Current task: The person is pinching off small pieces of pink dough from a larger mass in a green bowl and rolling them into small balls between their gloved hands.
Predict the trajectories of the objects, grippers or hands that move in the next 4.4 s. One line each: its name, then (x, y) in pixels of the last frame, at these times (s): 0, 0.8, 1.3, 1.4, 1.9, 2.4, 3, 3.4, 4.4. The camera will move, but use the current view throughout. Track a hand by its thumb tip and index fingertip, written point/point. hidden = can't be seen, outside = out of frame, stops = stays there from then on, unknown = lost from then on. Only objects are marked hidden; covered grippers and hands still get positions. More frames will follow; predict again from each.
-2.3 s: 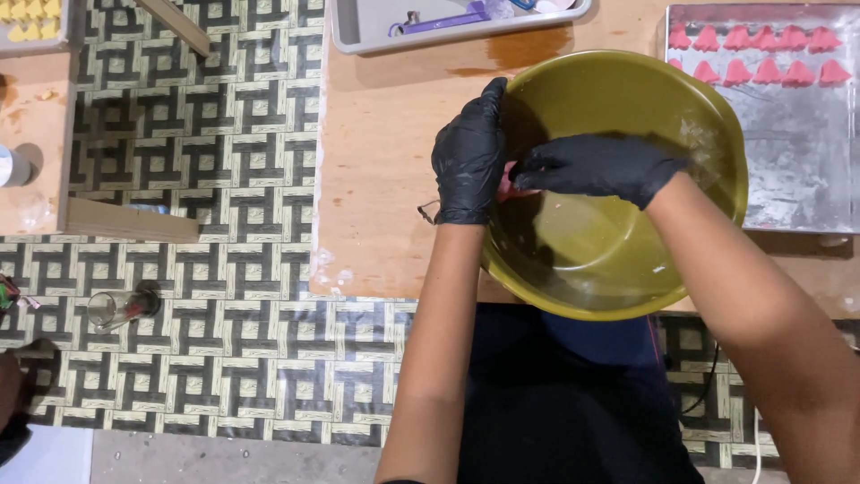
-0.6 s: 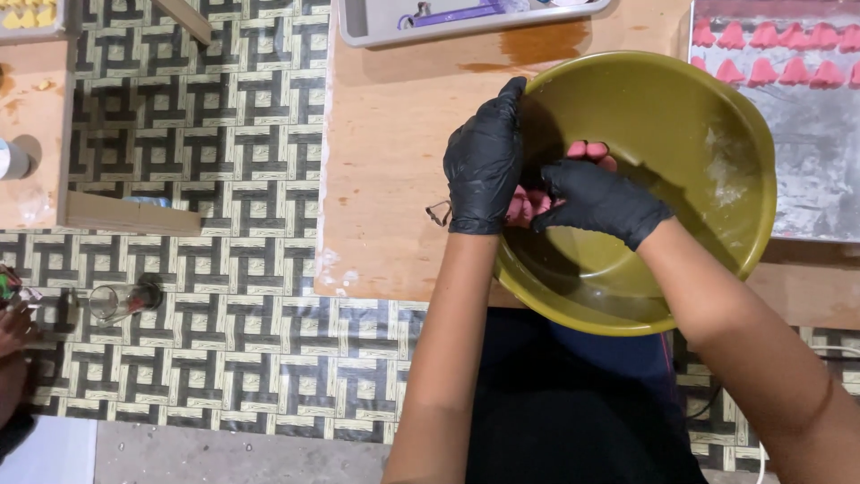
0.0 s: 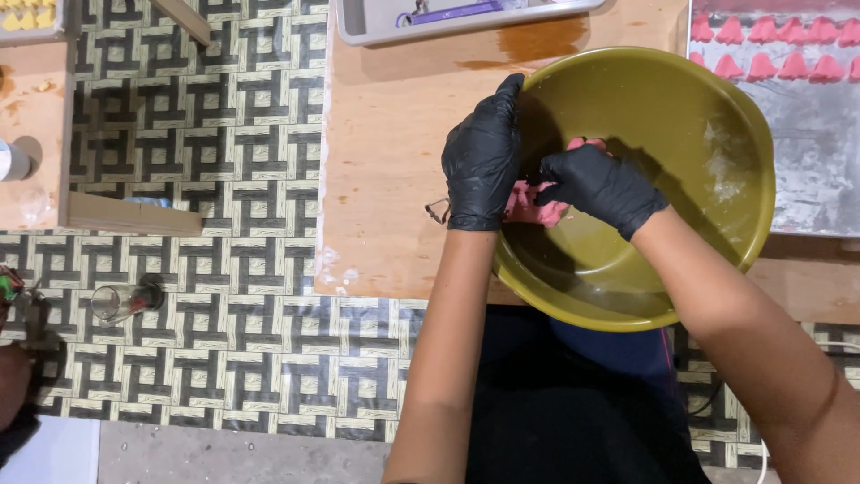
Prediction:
small pink dough ball: hidden (559, 146) (602, 119) (600, 130) (630, 125) (617, 123) (590, 122) hidden hidden
right hand: (541, 196)/(552, 192) (561, 166)/(554, 135) (614, 85)/(577, 116) (617, 82)/(578, 112) (633, 78)/(602, 114) (635, 80)/(593, 104) (604, 97)/(593, 94) (624, 82)/(594, 91) (621, 88)/(610, 131)

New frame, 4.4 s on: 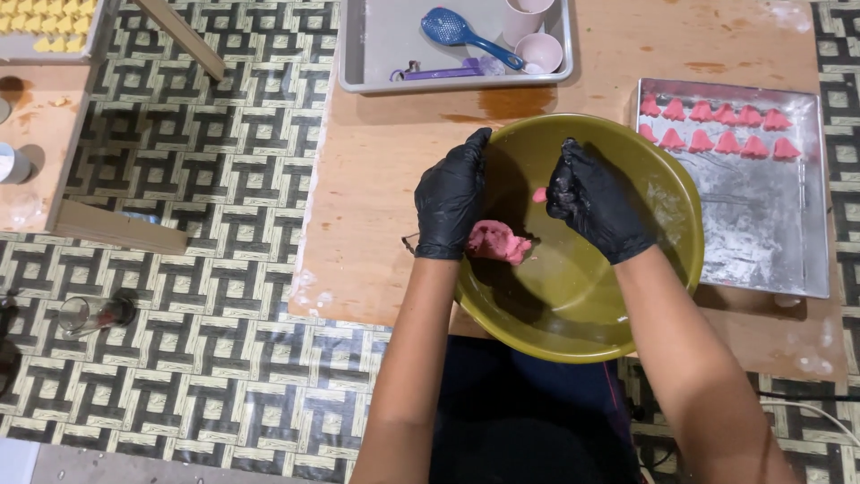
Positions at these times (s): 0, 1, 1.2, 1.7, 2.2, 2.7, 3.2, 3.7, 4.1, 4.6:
small pink dough ball: hidden hidden hidden (513, 213) (553, 184) (569, 180) (569, 176) (574, 168) (581, 168) (590, 168)
right hand: (569, 146)/(560, 181) (510, 232)/(506, 222) (505, 231)/(509, 225) (505, 220)/(508, 208) (555, 164)/(545, 168) (556, 164)/(547, 181) (577, 143)/(559, 174) (577, 141)/(547, 147) (600, 131)/(592, 178) (585, 140)/(571, 142)

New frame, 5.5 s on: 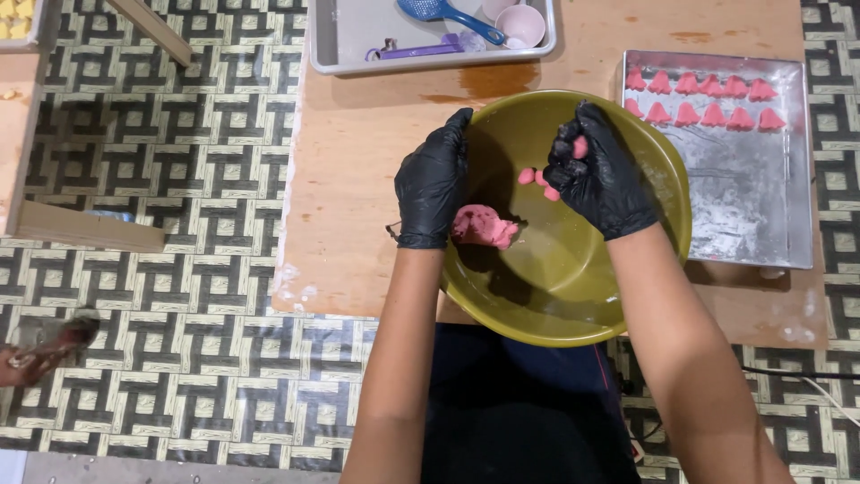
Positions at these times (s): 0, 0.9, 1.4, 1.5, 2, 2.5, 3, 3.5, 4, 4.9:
small pink dough ball: (579, 147) (585, 157) (584, 141) (585, 141) (578, 149) (593, 152) (558, 142) (588, 156) (577, 146) (597, 151)
right hand: (581, 112)/(566, 142) (584, 108)/(566, 150) (584, 110)/(564, 132) (598, 108)/(578, 138) (582, 106)/(575, 141) (601, 116)/(590, 155) (562, 132)/(542, 122) (590, 112)/(570, 157) (590, 111)/(564, 138) (603, 109)/(589, 140)

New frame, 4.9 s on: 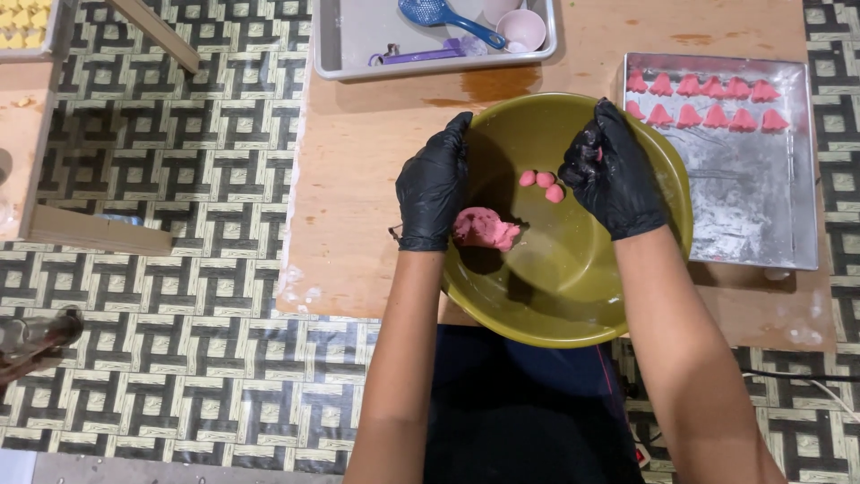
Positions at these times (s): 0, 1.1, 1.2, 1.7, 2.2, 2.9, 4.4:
small pink dough ball: (598, 153) (566, 201) stops
right hand: (604, 112)/(590, 142) (554, 179)/(544, 185) (554, 176)/(544, 184) (547, 174)/(539, 178) (542, 176)/(530, 169) (501, 240)/(503, 240) (493, 225)/(499, 209)

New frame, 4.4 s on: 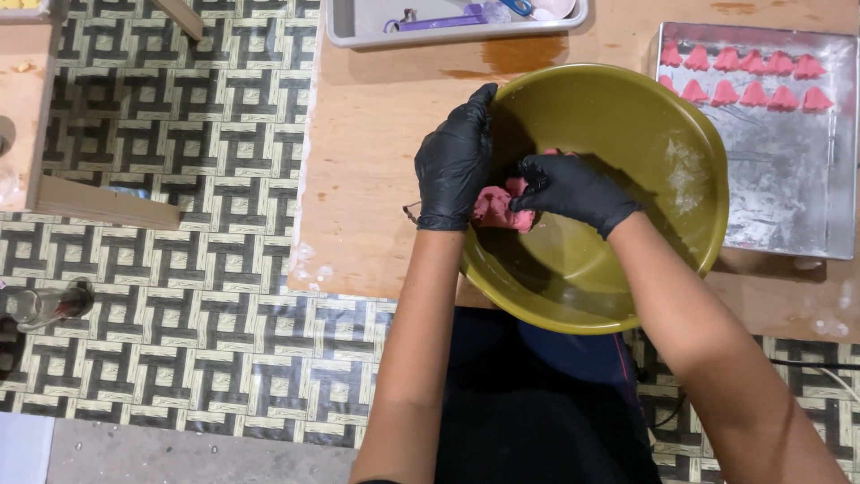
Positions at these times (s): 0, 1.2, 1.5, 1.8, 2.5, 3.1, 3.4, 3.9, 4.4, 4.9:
small pink dough ball: (516, 186) (513, 181) (511, 184) (523, 176) (575, 124) (595, 148) (604, 159) (597, 144) stops
right hand: (515, 205)/(521, 188) (508, 190)/(524, 188) (509, 185)/(507, 181) (516, 175)/(519, 170) (587, 100)/(569, 131) (631, 110)/(623, 166) (615, 117)/(603, 161) (620, 110)/(583, 119) (611, 109)/(591, 148) (608, 108)/(589, 118)

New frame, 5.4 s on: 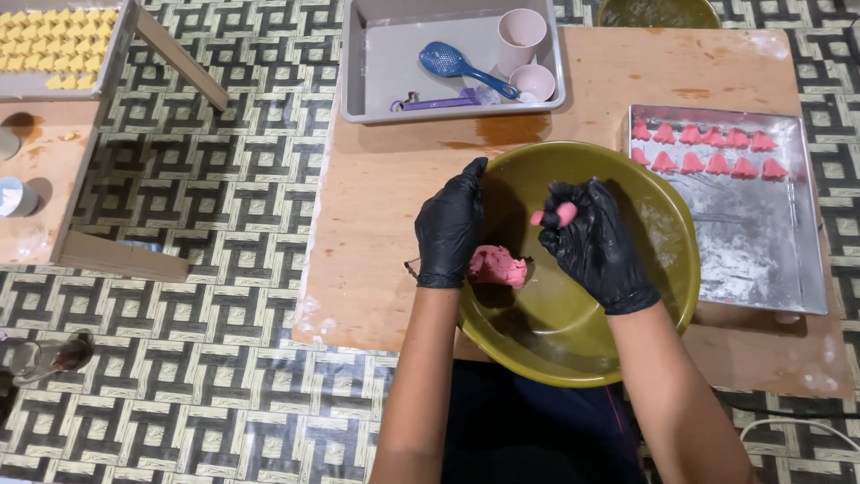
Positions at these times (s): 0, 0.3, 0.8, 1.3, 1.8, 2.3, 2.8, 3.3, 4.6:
small pink dough ball: (566, 214) (587, 187) (593, 194) (598, 201) (581, 210) (594, 220) (561, 200) (598, 223) (602, 186)
right hand: (588, 184)/(558, 192) (605, 171)/(568, 170) (605, 175)/(597, 220) (632, 167)/(596, 166) (593, 179)/(587, 212) (599, 178)/(594, 215) (576, 180)/(558, 175) (605, 180)/(592, 215) (615, 178)/(597, 175)

